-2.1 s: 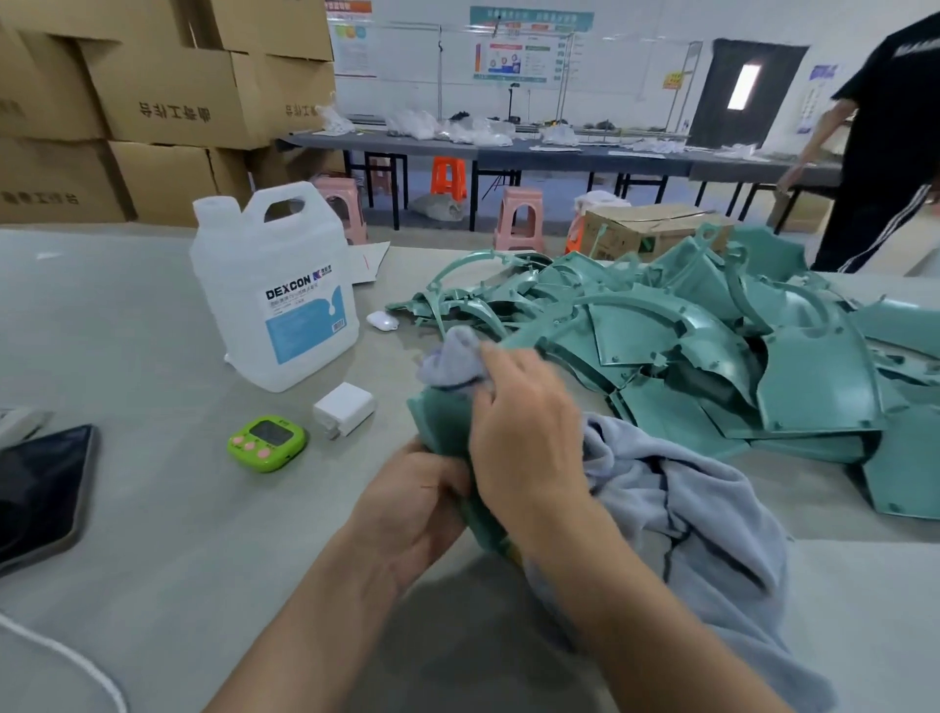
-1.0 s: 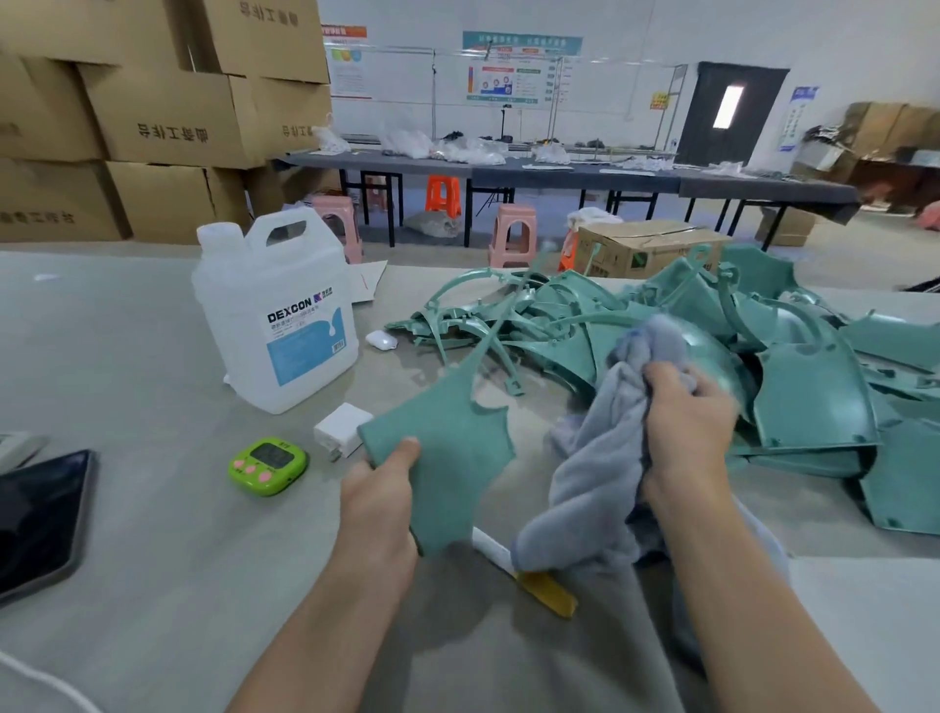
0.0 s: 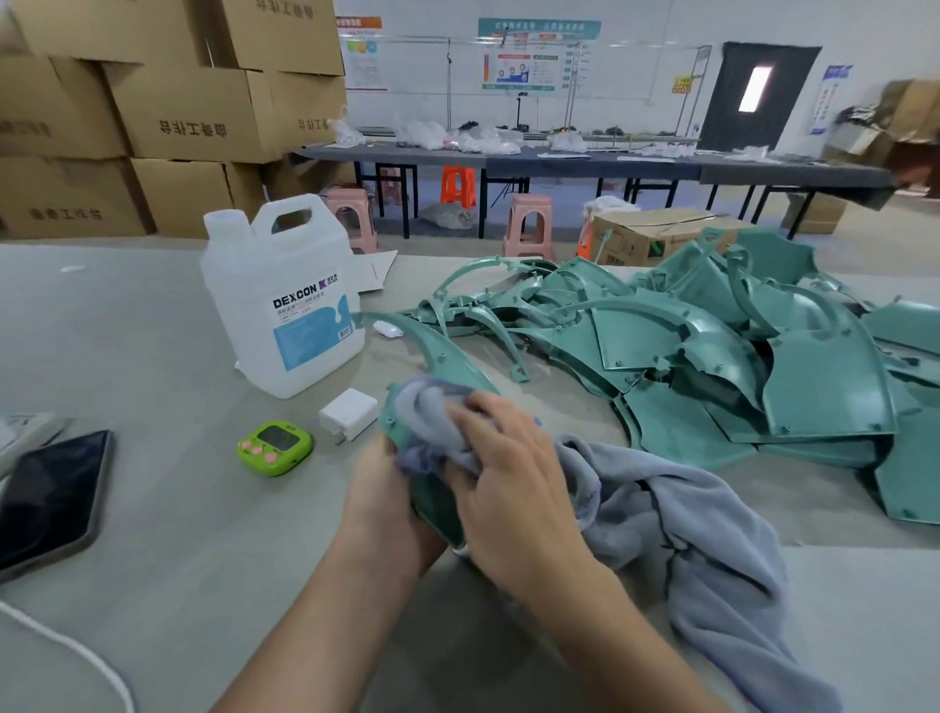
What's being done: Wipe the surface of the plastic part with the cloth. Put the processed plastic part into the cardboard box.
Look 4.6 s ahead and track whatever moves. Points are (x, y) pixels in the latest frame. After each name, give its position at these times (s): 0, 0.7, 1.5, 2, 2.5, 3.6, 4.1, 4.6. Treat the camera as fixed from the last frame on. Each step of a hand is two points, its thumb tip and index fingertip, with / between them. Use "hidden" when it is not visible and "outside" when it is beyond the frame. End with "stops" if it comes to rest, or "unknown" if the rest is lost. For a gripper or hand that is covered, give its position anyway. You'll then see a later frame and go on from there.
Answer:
gray-blue cloth: (646, 507) (652, 517) (681, 558) stops
green plastic part with curved arm: (438, 441) (448, 455) (484, 419) (510, 426) (731, 454) hidden hidden hidden
left hand: (437, 418)/(473, 404) (406, 388)/(499, 423) (506, 484)/(523, 419) (479, 421)/(474, 410) (702, 428)/(716, 407) unknown
right hand: (446, 462)/(438, 404) (470, 479)/(449, 428) (461, 437)/(458, 416) (529, 435)/(516, 428) (771, 504)/(740, 456) unknown

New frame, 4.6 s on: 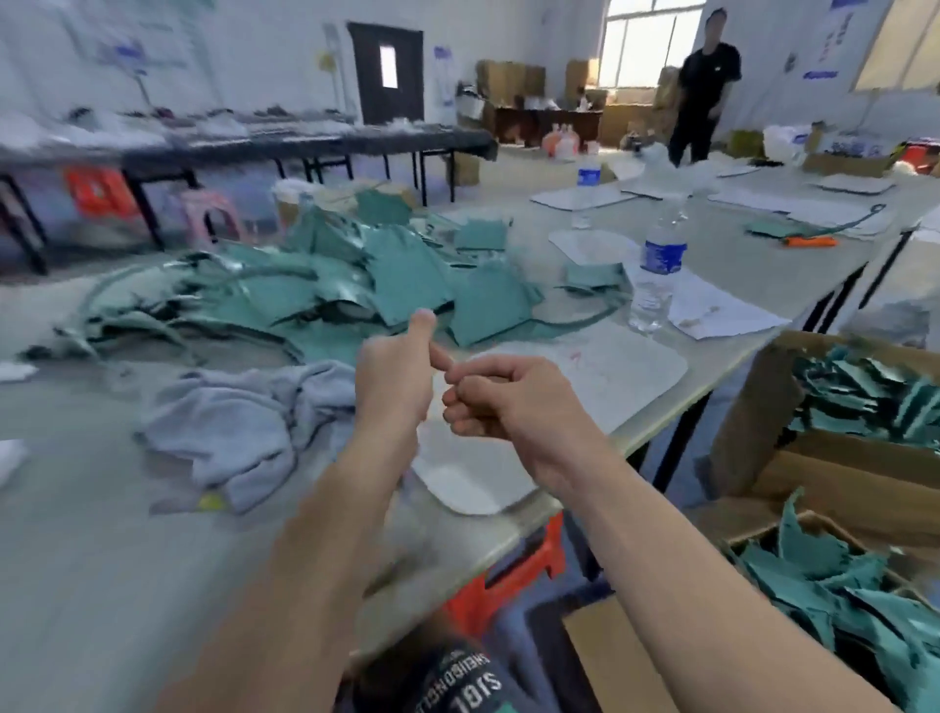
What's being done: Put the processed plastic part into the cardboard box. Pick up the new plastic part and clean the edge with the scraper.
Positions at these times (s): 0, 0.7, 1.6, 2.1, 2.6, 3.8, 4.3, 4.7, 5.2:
gray-blue cloth: (250, 419) (250, 419) (250, 419) (261, 373) (216, 362) stops
green plastic part with curved arm: (335, 281) (310, 284) (120, 385) outside (52, 409) (66, 394) (52, 399) (69, 389) (77, 380)
scraper blade with yellow handle: (203, 503) (203, 503) (203, 503) (203, 503) (203, 502) (180, 390) (165, 417) (197, 377) (251, 337)
left hand: (425, 310)/(452, 361) (74, 390)/outside (135, 398)/(137, 390) (11, 414)/(21, 416) (78, 428)/(87, 394) (66, 424)/(91, 384) (59, 430)/(88, 383) (57, 431)/(83, 379) (84, 428)/(67, 373)
right hand: (465, 397)/(450, 389) (304, 307)/(301, 261) (198, 374)/(175, 346) (225, 412)/(220, 406) (202, 495)/(246, 465) (196, 396)/(196, 415) (184, 418)/(185, 432) (213, 387)/(204, 405) (258, 349)/(253, 369)

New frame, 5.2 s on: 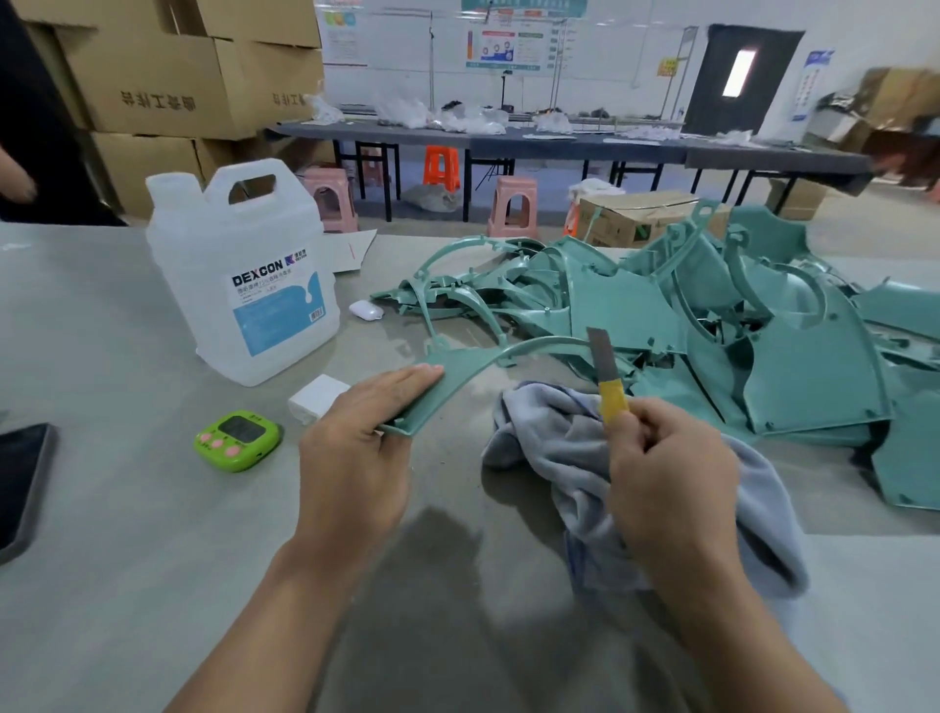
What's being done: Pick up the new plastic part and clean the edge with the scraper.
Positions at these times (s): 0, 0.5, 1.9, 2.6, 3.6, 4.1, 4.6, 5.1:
green plastic part with curved arm: (438, 382) (448, 391) (403, 366) (438, 478) (431, 469) (433, 472) (432, 474) (427, 468)
scraper blade with yellow handle: (611, 384) (596, 382) (644, 368) (616, 370) (530, 432) (640, 375) (609, 382) (540, 414)
left hand: (409, 416)/(427, 362) (424, 415)/(452, 373) (393, 385)/(402, 363) (431, 451)/(433, 464) (421, 436)/(420, 439) (419, 440)/(416, 442) stops
right hand: (616, 404)/(605, 433) (603, 400)/(585, 426) (635, 405)/(617, 433) (636, 401)/(623, 416) (569, 452)/(545, 431) (672, 402)/(655, 423) (640, 407)/(622, 409) (574, 430)/(550, 420)

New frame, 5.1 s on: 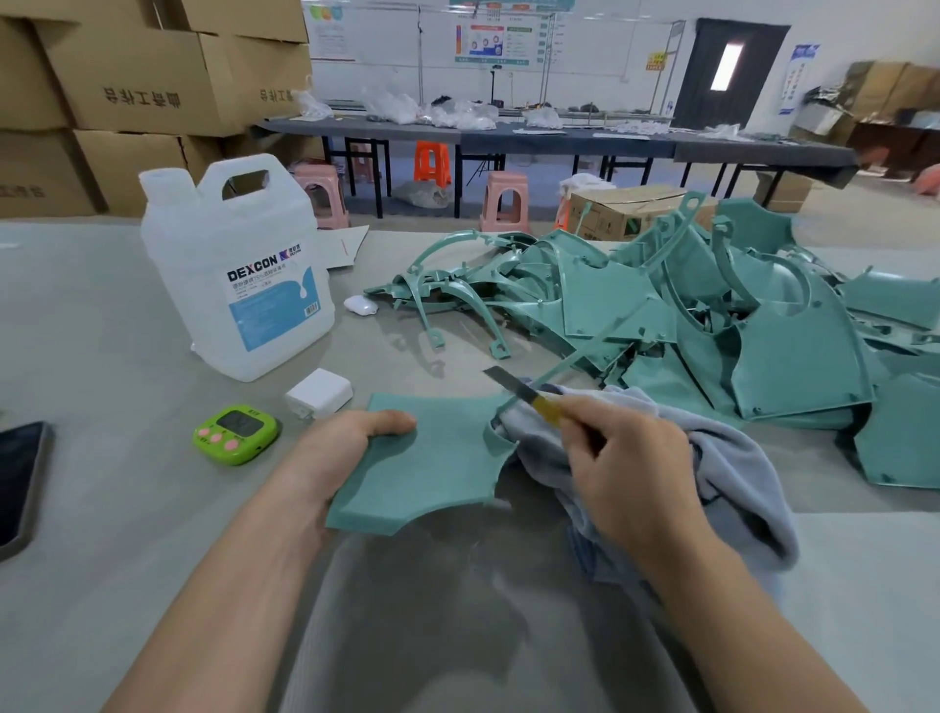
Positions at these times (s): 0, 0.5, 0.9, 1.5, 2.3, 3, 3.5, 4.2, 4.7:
green plastic part with curved arm: (426, 457) (427, 447) (422, 452) (408, 441) (404, 434) (404, 433) (410, 405) (422, 397) (439, 400)
scraper blade with yellow handle: (536, 401) (523, 419) (519, 436) (539, 411) (508, 447) (510, 455) (515, 419) (489, 418) (470, 449)
left hand: (415, 431)/(417, 439) (413, 412)/(418, 407) (408, 420)/(416, 409) (394, 409)/(397, 408) (391, 407)/(391, 406) (389, 408)/(387, 407) (371, 395)/(386, 389) (391, 404)/(400, 408) (407, 409)/(418, 419)
right hand: (569, 417)/(545, 407) (557, 425)/(532, 421) (553, 442)/(527, 444) (567, 431)/(545, 436) (537, 451)/(512, 449) (538, 456)/(515, 458) (531, 444)/(518, 445) (496, 454)/(490, 464) (489, 467)/(485, 480)

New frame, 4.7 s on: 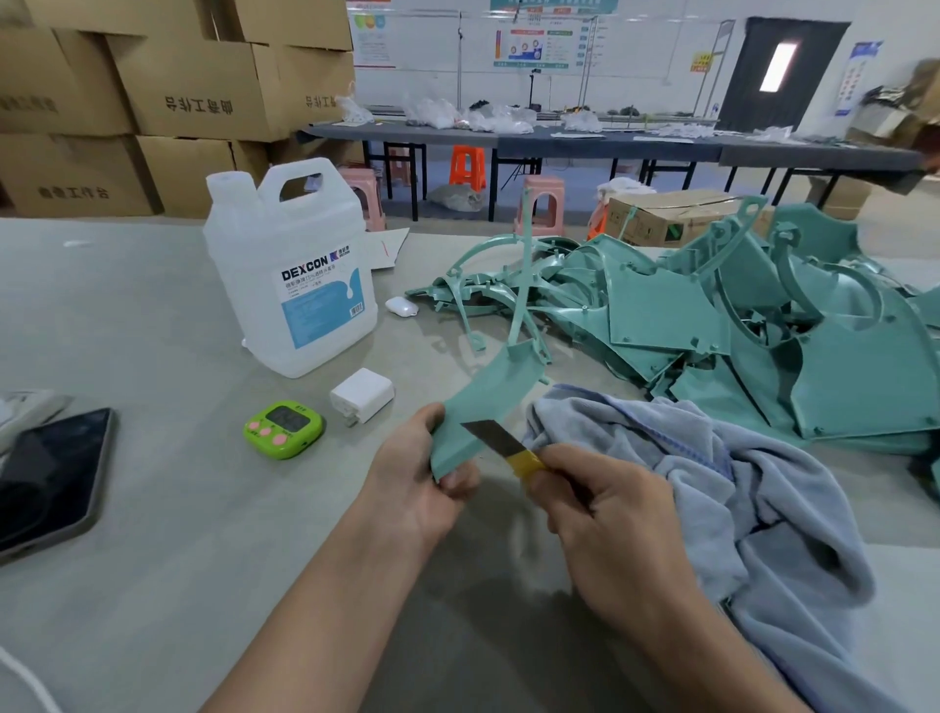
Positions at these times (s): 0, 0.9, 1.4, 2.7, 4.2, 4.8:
green plastic part with curved arm: (483, 404) (466, 410) (477, 409) (464, 373) (511, 395) (502, 404)
scraper blade with yellow handle: (515, 456) (546, 418) (539, 425) (651, 373) (592, 401) (538, 415)
left hand: (450, 412)/(463, 422) (444, 412)/(446, 425) (438, 412)/(452, 421) (457, 383)/(446, 390) (498, 391)/(479, 422) (505, 399)/(484, 439)
right hand: (534, 474)/(531, 487) (568, 438)/(554, 438) (562, 437)/(548, 444) (636, 410)/(616, 424) (595, 422)/(574, 443) (540, 441)/(540, 479)

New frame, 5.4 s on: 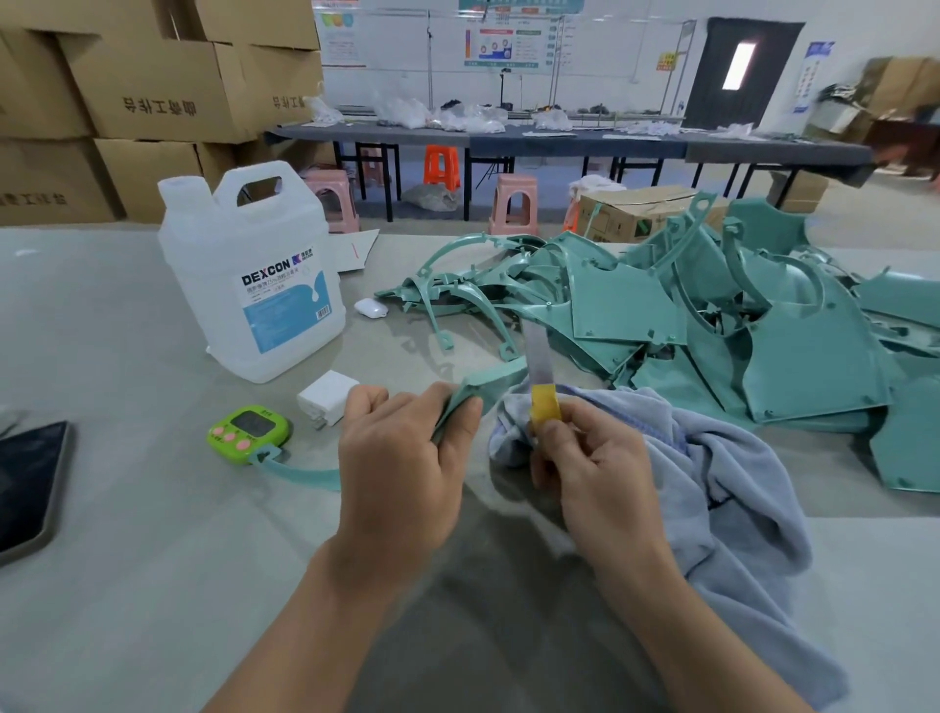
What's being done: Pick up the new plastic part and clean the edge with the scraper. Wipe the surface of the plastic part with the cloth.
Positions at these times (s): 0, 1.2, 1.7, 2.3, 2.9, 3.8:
green plastic part with curved arm: (467, 395) (495, 448) (491, 422) (500, 492) (454, 365) (557, 384)
scraper blade with yellow handle: (542, 387) hidden hidden hidden (523, 452) hidden
left hand: (464, 390)/(453, 410) (463, 409)/(478, 380) (418, 376)/(474, 391) (446, 391)/(465, 425) (431, 383)/(443, 350) (547, 437)/(580, 386)
right hand: (547, 416)/(530, 440) (532, 440)/(521, 419) (427, 496)/(433, 402) (528, 447)/(507, 456) (538, 414)/(539, 379) (609, 353)/(526, 391)

